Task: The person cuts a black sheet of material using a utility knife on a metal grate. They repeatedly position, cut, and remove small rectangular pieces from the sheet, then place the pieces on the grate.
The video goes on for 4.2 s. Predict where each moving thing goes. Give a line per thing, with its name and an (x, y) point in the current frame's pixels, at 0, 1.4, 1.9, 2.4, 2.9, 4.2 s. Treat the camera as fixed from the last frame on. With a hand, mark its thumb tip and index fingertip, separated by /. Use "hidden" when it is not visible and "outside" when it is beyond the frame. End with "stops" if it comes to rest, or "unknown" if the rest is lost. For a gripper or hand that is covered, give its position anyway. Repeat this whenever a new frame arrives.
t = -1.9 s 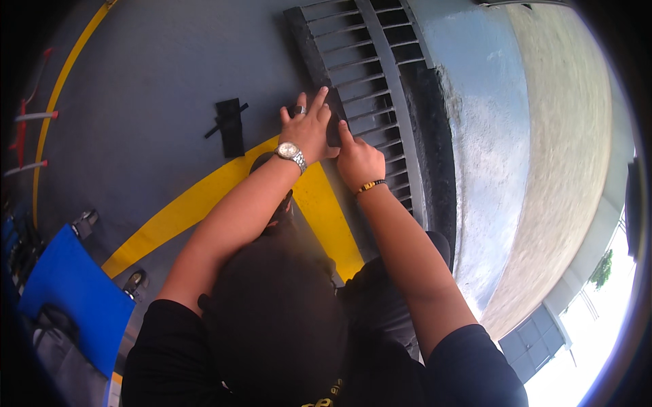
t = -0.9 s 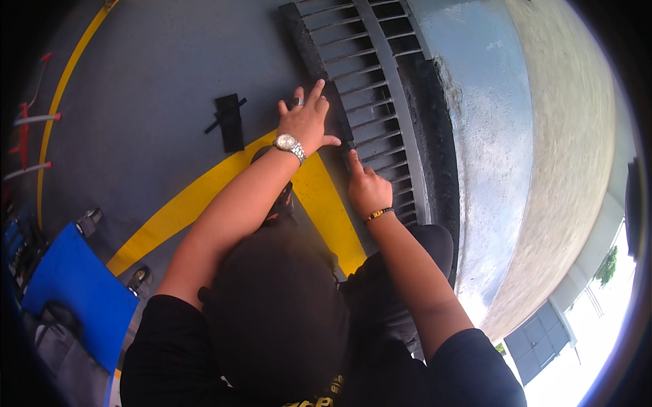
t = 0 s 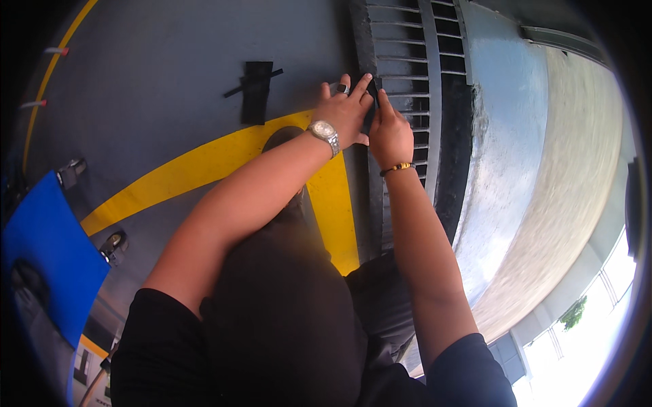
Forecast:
black rectangular sheet: (365, 114) (365, 114) (365, 114) (365, 114) (344, 126) outside
black and yellow utility knife: (378, 90) (380, 153) (406, 127) (381, 109) (363, 166) outside
left hand: (361, 135)/(367, 95) (366, 137)/(364, 96) (359, 143)/(366, 100) (360, 103)/(354, 95) (256, 82)/(237, 70) unknown
right hand: (378, 112)/(380, 91) (380, 185)/(382, 157) (390, 130)/(406, 131) (361, 120)/(367, 123) (345, 152)/(342, 164) outside

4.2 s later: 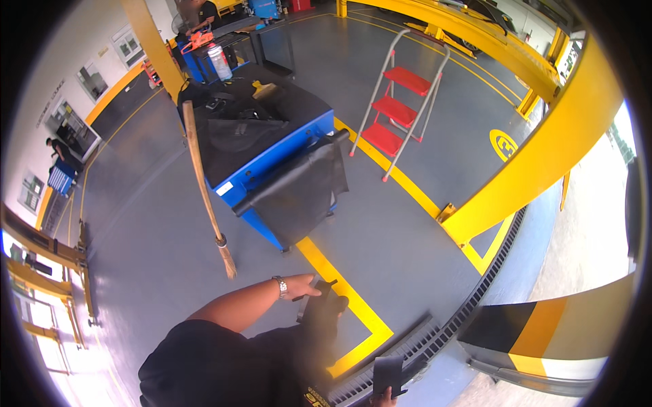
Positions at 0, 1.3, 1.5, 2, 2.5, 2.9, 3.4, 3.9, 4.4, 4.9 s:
black rectangular sheet: (387, 375) (381, 285) (376, 292) (373, 356) (339, 388) outside outside outside outside outside
black and yellow utility knife: (398, 394) (403, 306) (399, 313) (379, 386) outside outside outside outside outside hidden
black offcut strips: (320, 288) (263, 145) hidden hidden hidden hidden hidden hidden hidden hidden
yellow-handled paintbrush: (264, 90) (264, 90) (264, 90) (275, 92) (330, 218) (402, 385) outside outside outside outside
left hand: (324, 295)/(325, 282) (258, 156)/(261, 136) (265, 135)/(258, 119) (282, 89)/(257, 87) unknown
right hand: (391, 388)/(389, 386) (391, 299)/(390, 301) (388, 306)/(386, 308) (375, 370)/(375, 369) (330, 406)/(327, 404) outside outside outside outside (245, 397)/(237, 392)

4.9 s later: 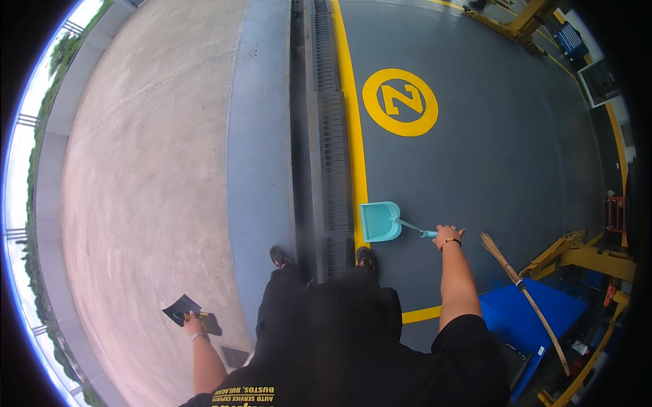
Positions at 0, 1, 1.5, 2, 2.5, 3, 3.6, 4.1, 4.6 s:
black rectangular sheet: (181, 309) (144, 171) (151, 178) (137, 99) (168, 99) (154, 58) outside outside outside
yellow-handled paintbrush: (203, 318) (153, 182) (158, 185) (142, 99) (170, 94) (157, 56) outside outside outside
teal long-handled dustpan: (381, 222) (292, 54) (231, 39) (231, 31) (239, 25) stops
left hand: (189, 309)/(189, 311) (150, 177)/(151, 181) (157, 179)/(156, 186) (143, 99)/(143, 103) (171, 95)/(170, 102) (155, 58)/(156, 60) outside outside (254, 1)/(257, 1)
right hand: (435, 240)/(439, 229) (295, 68)/(295, 77) (221, 30)/(221, 35) (236, 7)/(236, 12) outside/(242, 6) outside/(234, 6) outside outside outside/(261, 0)

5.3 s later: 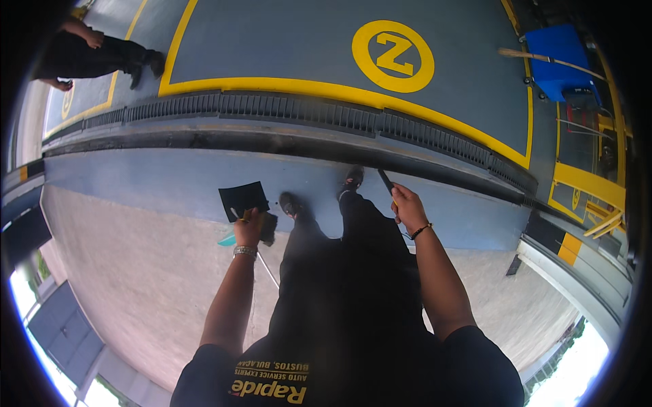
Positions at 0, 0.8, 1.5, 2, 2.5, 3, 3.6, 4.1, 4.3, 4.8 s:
black rectangular sheet: (243, 200) (353, 82) (480, 52) (519, 50) (496, 43) (554, 81) (552, 197) (540, 199) (537, 204) (531, 206)
black and yellow utility knife: (387, 183) (567, 199) hidden (582, 110) (588, 86) hidden hidden hidden hidden hidden
yellow-handled paintbrush: (260, 224) (344, 94) hidden hidden hidden (556, 91) (553, 192) (543, 196) (541, 200) (534, 199)
left hand: (257, 207)/(256, 210) (358, 97)/(339, 89) (478, 36)/(470, 30) (520, 57)/(513, 51) (501, 56)/(496, 50) (558, 89)/(554, 88) (554, 187)/(553, 190) (544, 191)/(542, 195) (541, 194)/(539, 198) (532, 195)/(532, 197)
right hand: (394, 191)/(388, 186) (572, 210)/(560, 191) unknown

